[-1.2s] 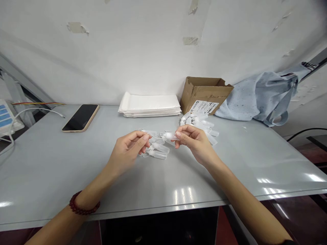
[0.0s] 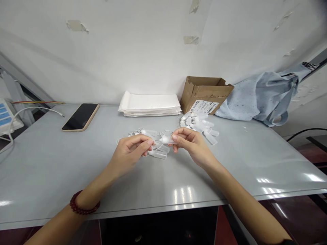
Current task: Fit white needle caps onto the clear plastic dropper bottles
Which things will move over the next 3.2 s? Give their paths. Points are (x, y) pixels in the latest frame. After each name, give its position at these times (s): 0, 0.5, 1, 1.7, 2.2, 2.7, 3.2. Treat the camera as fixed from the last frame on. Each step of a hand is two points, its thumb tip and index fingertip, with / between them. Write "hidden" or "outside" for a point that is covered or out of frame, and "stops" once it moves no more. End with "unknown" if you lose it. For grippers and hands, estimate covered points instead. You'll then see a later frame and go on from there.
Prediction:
right hand: (173, 136)/(173, 139) (172, 138)/(171, 140) (174, 136)/(173, 139) (172, 141)/(172, 142) (170, 141)/(171, 142) (169, 141)/(170, 140) (166, 144)/(167, 142)

